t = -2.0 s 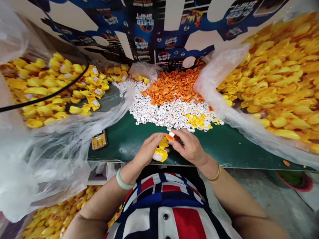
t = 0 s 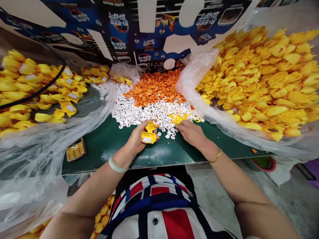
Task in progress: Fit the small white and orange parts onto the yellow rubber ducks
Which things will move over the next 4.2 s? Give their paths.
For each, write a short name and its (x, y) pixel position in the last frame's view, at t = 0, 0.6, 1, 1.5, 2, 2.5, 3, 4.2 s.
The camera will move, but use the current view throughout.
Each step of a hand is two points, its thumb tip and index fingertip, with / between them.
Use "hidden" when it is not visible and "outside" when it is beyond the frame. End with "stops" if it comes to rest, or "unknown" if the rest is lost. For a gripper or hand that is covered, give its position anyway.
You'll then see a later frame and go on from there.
yellow duck half with white insert: (149, 134) (147, 132) (147, 133) (147, 133) (148, 130) (141, 131) (138, 144) (139, 150)
orange beak with white eye piece: (156, 125) (150, 124) (150, 125) (152, 125) (153, 122) (145, 122) hidden (144, 135)
plain yellow duck half shell: hidden hidden hidden hidden hidden (158, 147) (145, 141) (138, 139)
left hand: (149, 120)/(156, 120) (143, 118)/(149, 120) (142, 119)/(148, 121) (144, 120)/(150, 121) (145, 118)/(151, 120) (135, 117)/(144, 119) (128, 127)/(145, 130) (143, 144)/(143, 129)
right hand: (179, 128)/(176, 129) (159, 139)/(156, 139) (154, 143)/(151, 142) (158, 136)/(157, 134) (202, 100)/(206, 97) (157, 161)/(160, 149) (145, 153)/(141, 136) (142, 148)/(141, 130)

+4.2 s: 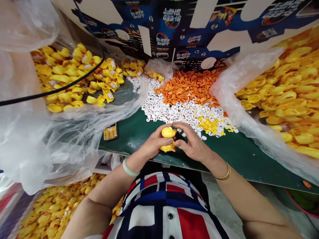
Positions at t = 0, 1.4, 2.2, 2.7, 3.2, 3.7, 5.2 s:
yellow duck half with white insert: (167, 145) (161, 142) (140, 169) hidden hidden hidden hidden
orange beak with white eye piece: (174, 131) hidden (139, 153) hidden hidden hidden hidden
plain yellow duck half shell: (168, 134) (163, 145) (141, 173) hidden hidden hidden hidden
gold keypad mobile phone: (111, 132) (111, 132) (111, 132) (109, 133) (109, 134) outside hidden
left hand: (173, 140)/(173, 126) (164, 127)/(163, 133) (149, 156)/(146, 152) (118, 135)/(106, 128) (100, 129)/(102, 125) outside unknown
right hand: (172, 144)/(172, 126) (157, 149)/(164, 136) (156, 169)/(154, 156) (152, 142)/(152, 145) (155, 139)/(151, 139) (156, 141)/(150, 139) (157, 136)/(153, 133)

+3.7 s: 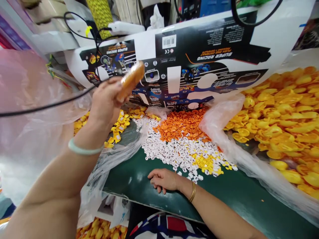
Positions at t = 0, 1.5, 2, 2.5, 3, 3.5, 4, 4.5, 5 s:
right hand: (151, 182)/(148, 179) (150, 179)/(148, 174) (152, 179)/(148, 176) (152, 177)/(149, 178) (151, 181)/(148, 178) (150, 181)/(148, 178) (153, 188)/(151, 183) (178, 188)/(174, 179) (179, 191)/(176, 189)

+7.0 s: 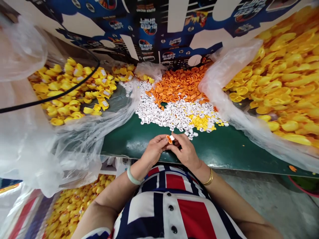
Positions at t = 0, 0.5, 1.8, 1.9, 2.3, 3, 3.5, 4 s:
orange duck beak: (169, 140) (167, 145) (179, 139) (178, 140) (179, 141) (178, 144) (180, 148) (179, 129)
white duck eye piece: (172, 137) (169, 142) (181, 136) (180, 136) (181, 137) (179, 140) hidden hidden
yellow duck half with white insert: hidden hidden (165, 143) (168, 145) (168, 144) (171, 148) (171, 153) (172, 136)
left hand: (170, 139)/(171, 138) (102, 110)/(97, 105) (167, 133)/(169, 133) (170, 136)/(172, 135) (172, 137)/(174, 134) (174, 138)/(177, 138) (176, 140)/(181, 140) (173, 123)/(179, 124)
right hand: (172, 143)/(171, 134) (167, 147)/(167, 141) (180, 143)/(176, 134) (180, 142)/(177, 135) (180, 142)/(178, 138) (179, 146)/(175, 135) (182, 148)/(178, 138) (214, 132)/(211, 131)

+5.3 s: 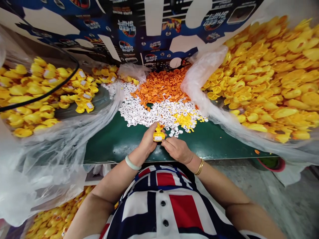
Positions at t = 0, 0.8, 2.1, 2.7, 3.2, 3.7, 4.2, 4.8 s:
orange duck beak: (163, 127) (165, 124) (159, 133) hidden hidden hidden hidden hidden
yellow duck half with white insert: (159, 134) (160, 131) (153, 141) (151, 146) (152, 147) (151, 148) (151, 146) (153, 146)
plain yellow duck half shell: hidden hidden (200, 142) (154, 142) (157, 144) (155, 146) (156, 144) (156, 143)
left hand: (158, 122)/(161, 124) (160, 120)/(163, 121) (147, 127)/(158, 130) (144, 128)/(159, 133) (147, 129)/(162, 132) (147, 128)/(160, 134) (146, 128)/(160, 132) (156, 137)/(158, 132)
right hand: (164, 146)/(160, 145) (214, 95)/(219, 94) (194, 150)/(193, 136) (154, 151)/(149, 141) (157, 150)/(151, 144) (155, 152)/(147, 142) (156, 150)/(149, 141) (155, 150)/(151, 132)

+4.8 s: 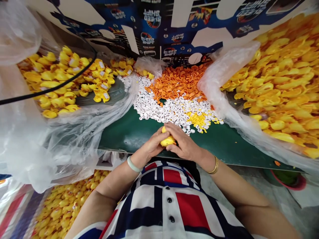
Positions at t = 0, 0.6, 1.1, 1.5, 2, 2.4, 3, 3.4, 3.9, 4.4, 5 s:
orange duck beak: hidden (172, 133) (157, 132) (157, 128) hidden hidden hidden hidden hidden hidden hidden
white duck eye piece: hidden (168, 131) (160, 130) hidden hidden hidden hidden hidden hidden hidden hidden
orange duck beak: hidden hidden hidden hidden hidden hidden hidden (160, 102) (159, 103) (157, 120) (156, 124)
white duck eye piece: hidden hidden hidden hidden hidden hidden hidden hidden (172, 107) (162, 120) (159, 124)
left hand: (169, 132)/(171, 128) (169, 142)/(166, 127) (168, 134)/(165, 128) (165, 128)/(163, 128) (100, 177)/(97, 175) (132, 140)/(132, 143) (156, 104)/(157, 105) (161, 101)/(160, 103) (160, 106)/(162, 99) (161, 123)/(159, 117) (159, 127)/(157, 122)
right hand: (167, 145)/(165, 126) (164, 141)/(166, 131) (161, 146)/(166, 130) (158, 145)/(165, 132) (167, 128)/(164, 129) (156, 125)/(158, 124) (161, 120)/(161, 121) (170, 110)/(168, 111) (173, 109)/(170, 108) (163, 121)/(160, 119) (160, 124)/(158, 125)

